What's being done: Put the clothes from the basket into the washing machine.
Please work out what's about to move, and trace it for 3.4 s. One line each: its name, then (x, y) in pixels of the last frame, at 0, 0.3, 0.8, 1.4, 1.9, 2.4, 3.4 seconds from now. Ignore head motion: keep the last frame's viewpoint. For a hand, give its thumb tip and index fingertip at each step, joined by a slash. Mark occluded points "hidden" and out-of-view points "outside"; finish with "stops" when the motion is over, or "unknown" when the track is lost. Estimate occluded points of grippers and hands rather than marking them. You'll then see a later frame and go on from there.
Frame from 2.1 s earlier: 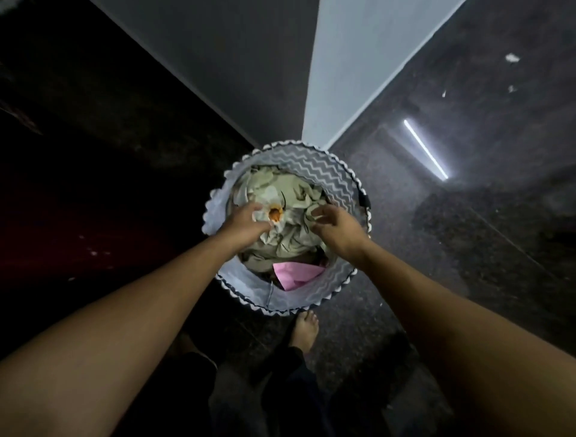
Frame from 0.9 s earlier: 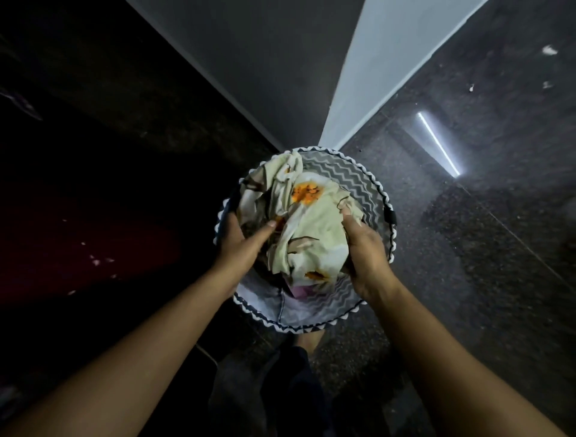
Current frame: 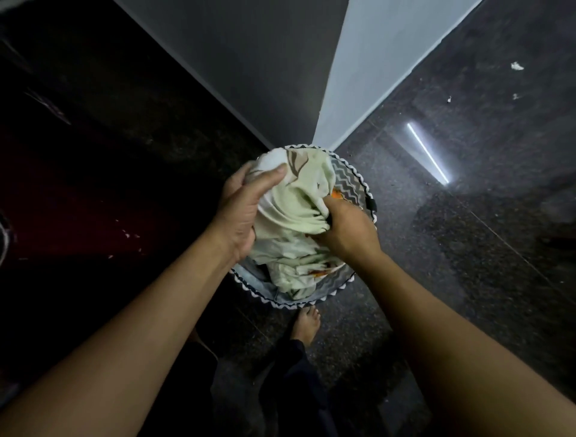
pale green floral sheet: (292, 218) (292, 211) (338, 181) hidden hidden hidden hidden
left hand: (287, 174)/(283, 168) (247, 176)/(232, 159) (444, 311)/(310, 108) unknown
right hand: (309, 231)/(317, 206) (334, 217)/(344, 219) (363, 148)/(337, 81) unknown

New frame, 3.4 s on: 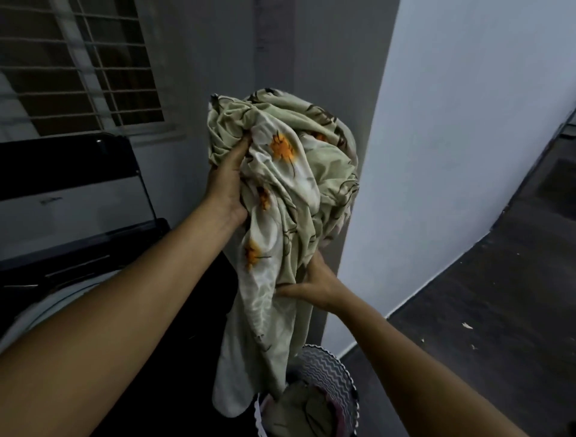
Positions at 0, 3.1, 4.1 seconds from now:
pale green floral sheet: (279, 212) (86, 339) (99, 331)
left hand: (258, 133)/(269, 143) (75, 348)/(82, 343) (272, 283)/(272, 273)
right hand: (273, 289)/(293, 238) (113, 329)/(122, 322) (286, 297)/(290, 287)

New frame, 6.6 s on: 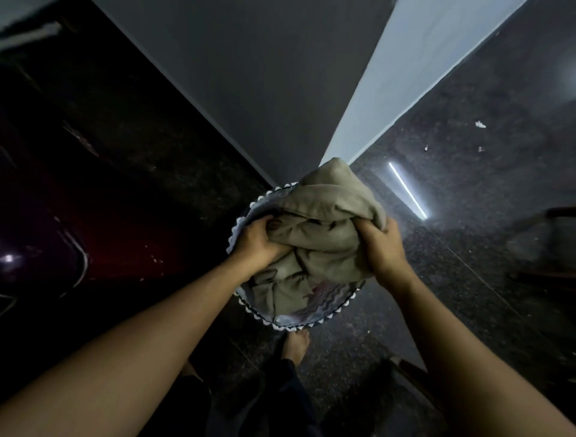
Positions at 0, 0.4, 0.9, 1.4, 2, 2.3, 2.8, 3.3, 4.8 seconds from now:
khaki trousers: (320, 230) (337, 230) hidden hidden hidden hidden hidden hidden hidden
dark olive garment: hidden hidden hidden (271, 167) (280, 164) (272, 140) (261, 233) stops
left hand: (294, 243)/(277, 221) (255, 186)/(261, 165) (251, 110)/(272, 132) unknown
right hand: (351, 212)/(346, 207) (360, 262)/(387, 218) outside (490, 307)/outside unknown

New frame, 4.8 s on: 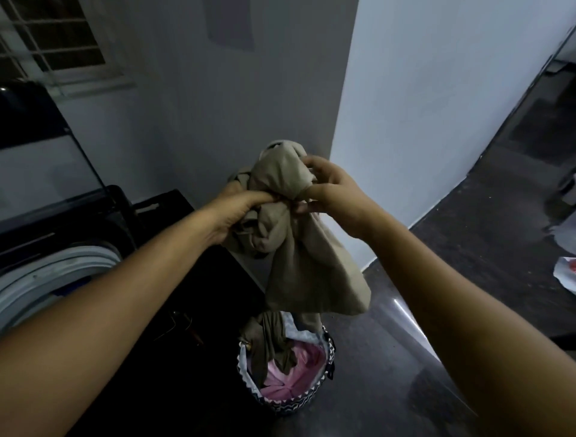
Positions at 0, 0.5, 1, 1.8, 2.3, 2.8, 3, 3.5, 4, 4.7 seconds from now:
khaki trousers: (292, 221) (151, 129) outside (35, 315) (78, 322) (73, 321) (57, 312) (69, 321) stops
dark olive garment: (267, 342) (267, 342) (267, 342) (267, 342) (267, 342) (267, 342) (267, 342) (267, 342) (267, 342) (265, 330)
right hand: (298, 191)/(292, 166) (201, 193)/(220, 155) (32, 196)/(33, 209) (54, 306)/(52, 294) (110, 332)/(116, 331) (96, 328)/(104, 322) (66, 309)/(72, 303) (146, 227)/(153, 215) (284, 293)/(286, 285) (271, 338)/(281, 319)

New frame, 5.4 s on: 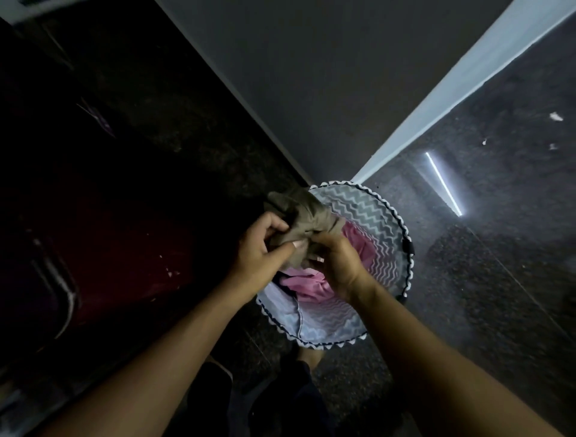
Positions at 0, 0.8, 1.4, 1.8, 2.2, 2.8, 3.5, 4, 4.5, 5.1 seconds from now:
dark olive garment: (301, 225) (452, 32) hidden hidden outside outside outside stops
pink satin garment: (315, 275) (315, 275) (315, 275) (315, 275) (315, 275) (315, 275) (315, 275) (315, 275) (324, 256) (340, 258)

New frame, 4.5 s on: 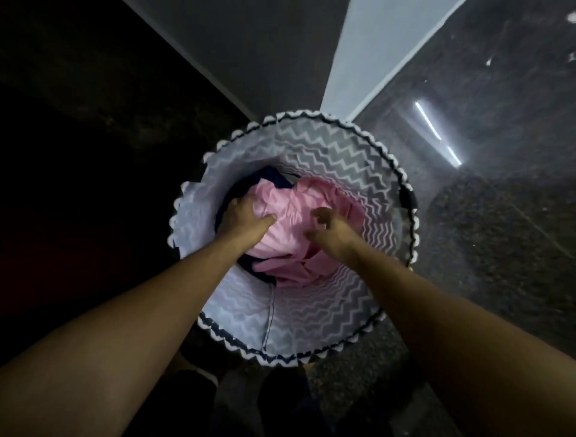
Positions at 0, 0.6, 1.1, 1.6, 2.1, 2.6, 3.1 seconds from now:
pink satin garment: (297, 230) (313, 231) (276, 253) hidden hidden hidden hidden
left hand: (277, 216)/(256, 199) (318, 248)/(318, 223) (238, 220)/(240, 198) unknown
right hand: (302, 235)/(311, 217) (325, 214)/(310, 228) (316, 223)/(294, 236) unknown

